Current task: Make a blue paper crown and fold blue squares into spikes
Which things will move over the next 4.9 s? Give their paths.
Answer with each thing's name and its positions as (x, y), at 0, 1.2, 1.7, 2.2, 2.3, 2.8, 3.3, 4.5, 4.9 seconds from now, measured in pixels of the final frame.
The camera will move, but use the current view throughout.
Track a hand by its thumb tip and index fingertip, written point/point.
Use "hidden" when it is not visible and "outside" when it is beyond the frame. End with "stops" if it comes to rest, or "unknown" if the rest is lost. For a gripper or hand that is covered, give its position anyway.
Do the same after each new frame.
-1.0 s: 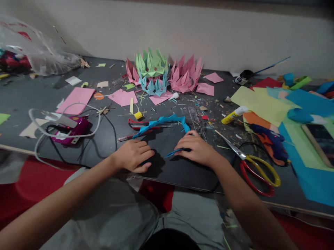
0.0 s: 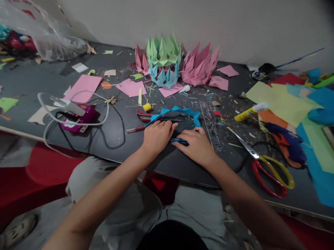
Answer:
blue paper crown ring: (176, 125) (174, 122) (175, 121) (175, 121) (175, 120) (180, 121) (181, 123) (183, 136) (185, 139)
left hand: (176, 125)/(168, 130) (168, 133)/(172, 136) (169, 132)/(173, 135) (170, 133)/(174, 135) (170, 133)/(175, 135) (172, 141)/(173, 143) (176, 140)/(172, 144) (155, 130)/(159, 125) (162, 143)/(155, 145)
right hand: (174, 142)/(175, 141) (180, 135)/(182, 139) (181, 135)/(182, 138) (180, 136)/(181, 139) (180, 137)/(182, 139) (182, 140)/(181, 143) (182, 139)/(182, 142) (205, 152)/(199, 157) (215, 142)/(205, 145)

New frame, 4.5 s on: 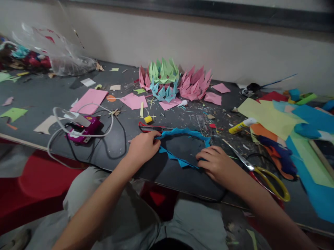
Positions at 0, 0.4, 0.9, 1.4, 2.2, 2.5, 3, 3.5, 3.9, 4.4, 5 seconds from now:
blue paper crown ring: (183, 147) (185, 151) (188, 153) (181, 147) (178, 141) (172, 135) (177, 119) (160, 112) (160, 112) (161, 112) (163, 111)
blue paper sheet: (316, 193) (316, 193) (316, 193) (316, 193) (316, 193) (316, 193) (316, 193) outside (324, 160) outside (291, 148)
red utility knife: (153, 128) (153, 128) (153, 128) (153, 128) (147, 118) (137, 117) stops
left hand: (157, 141)/(160, 137) (163, 154)/(156, 155) (162, 143)/(171, 138) (161, 138)/(164, 133) (162, 124)/(159, 119) (155, 119)/(155, 116) (172, 139)/(173, 135) (163, 129)/(163, 129) (163, 131)/(164, 131) (164, 131)/(165, 131) (167, 131)/(168, 130)
right hand: (204, 163)/(199, 168) (213, 154)/(203, 156) (207, 144)/(200, 137) (206, 138)/(205, 131) (194, 136)/(193, 130) (193, 124)/(190, 118) (286, 176)/(295, 175) (315, 188)/(313, 192) outside outside (292, 167)/(297, 157)

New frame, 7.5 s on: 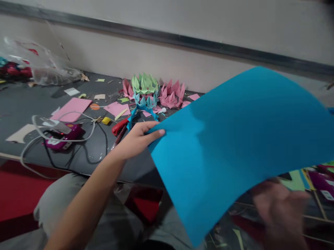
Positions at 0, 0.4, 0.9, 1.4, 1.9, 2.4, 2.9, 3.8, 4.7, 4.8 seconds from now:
blue paper sheet: (235, 142) (172, 155) (165, 155) (158, 157) (159, 155) (170, 150) (178, 145) (161, 171) (149, 171) (144, 171)
left hand: (166, 132)/(168, 135) (139, 136)/(139, 134) (148, 142)/(152, 143) (147, 146)/(152, 146) (145, 150)/(150, 153) (149, 153)/(156, 150) (153, 153)/(154, 152) (152, 152)/(152, 156) (139, 149)/(138, 158) (131, 155)/(133, 158)
right hand: (300, 186)/(251, 157) (199, 152)/(205, 150) (184, 176)/(186, 159) (163, 187)/(150, 170) (166, 178)/(188, 147) (164, 155)/(168, 148) (163, 154)/(168, 147) (166, 179)/(170, 170) (158, 167)/(167, 150) (154, 165)/(156, 153)

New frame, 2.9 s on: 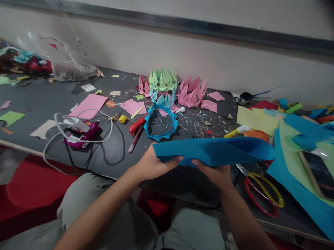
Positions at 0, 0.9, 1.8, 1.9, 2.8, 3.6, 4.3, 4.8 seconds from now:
blue paper sheet: (209, 151) (188, 180) (171, 177) (165, 176) (160, 183) (164, 180) (165, 188) (180, 148)
left hand: (180, 160)/(179, 158) (182, 159)/(178, 163) (161, 152)/(158, 161) (151, 157)/(151, 161) (166, 166)/(172, 154) (164, 155)/(161, 137) (166, 145)/(168, 146) (159, 135)/(156, 126)
right hand: (189, 160)/(193, 152) (192, 189)/(193, 177) (180, 173)/(188, 155) (174, 170)/(176, 157) (172, 170)/(168, 157) (199, 196)/(193, 182) (180, 164)/(179, 166) (200, 151)/(199, 151)

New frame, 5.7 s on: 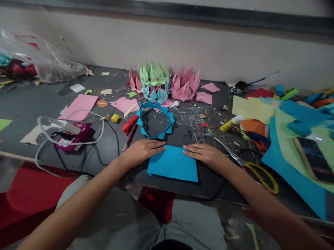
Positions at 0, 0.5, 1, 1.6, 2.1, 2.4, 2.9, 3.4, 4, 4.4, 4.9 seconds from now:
blue paper sheet: (173, 163) (173, 163) (174, 162) (178, 164) (174, 163) (174, 163) (179, 175) (178, 182) (179, 173) stops
clear plastic ruler: (197, 130) (197, 130) (197, 130) (197, 130) (197, 130) (197, 130) (199, 135) (201, 142) (191, 153) (180, 157) (176, 155)
left hand: (156, 152)/(167, 149) (154, 152)/(165, 151) (163, 159)/(167, 151) (171, 165)/(176, 150) (166, 163)/(166, 145) (165, 164)/(165, 146) (164, 176)/(157, 163) (182, 154)/(187, 152) (164, 150)/(171, 148) (166, 147)/(171, 148) (183, 172)/(183, 163)
right hand: (195, 154)/(181, 153) (197, 156)/(181, 156) (187, 175)/(181, 154) (186, 172)/(182, 155) (185, 160)/(184, 150) (192, 156)/(193, 148) (201, 150)/(204, 138) (214, 150)/(211, 147) (211, 161)/(207, 158) (210, 162)/(192, 158) (202, 160)/(191, 157)

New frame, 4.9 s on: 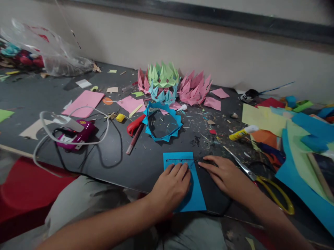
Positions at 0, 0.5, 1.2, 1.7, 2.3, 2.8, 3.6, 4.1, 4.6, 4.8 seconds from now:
clear plastic ruler: (190, 165) (184, 170) (185, 166) (188, 165) (187, 163) (188, 163) (191, 160) (190, 160) (186, 161) (187, 161)
red pen: (135, 140) (132, 146) (150, 118) (185, 141) (219, 164) (210, 175) (190, 150) (186, 152) (196, 149) (201, 147)
left hand: (190, 181)/(190, 171) (187, 184)/(188, 178) (190, 183)/(190, 172) (189, 182)/(191, 171) (191, 181)/(192, 170) (190, 182)/(191, 168) (190, 180)/(191, 169) (190, 179)/(191, 171) (190, 179)/(192, 169) (190, 178)/(191, 168)
right hand: (211, 169)/(199, 165) (136, 140)/(134, 140) (146, 120)/(139, 119) (199, 142)/(187, 130) (206, 160)/(213, 153) (201, 168)/(207, 168) (176, 154)/(174, 154) (173, 156)/(174, 158) (183, 154)/(185, 156) (188, 153)/(189, 156)

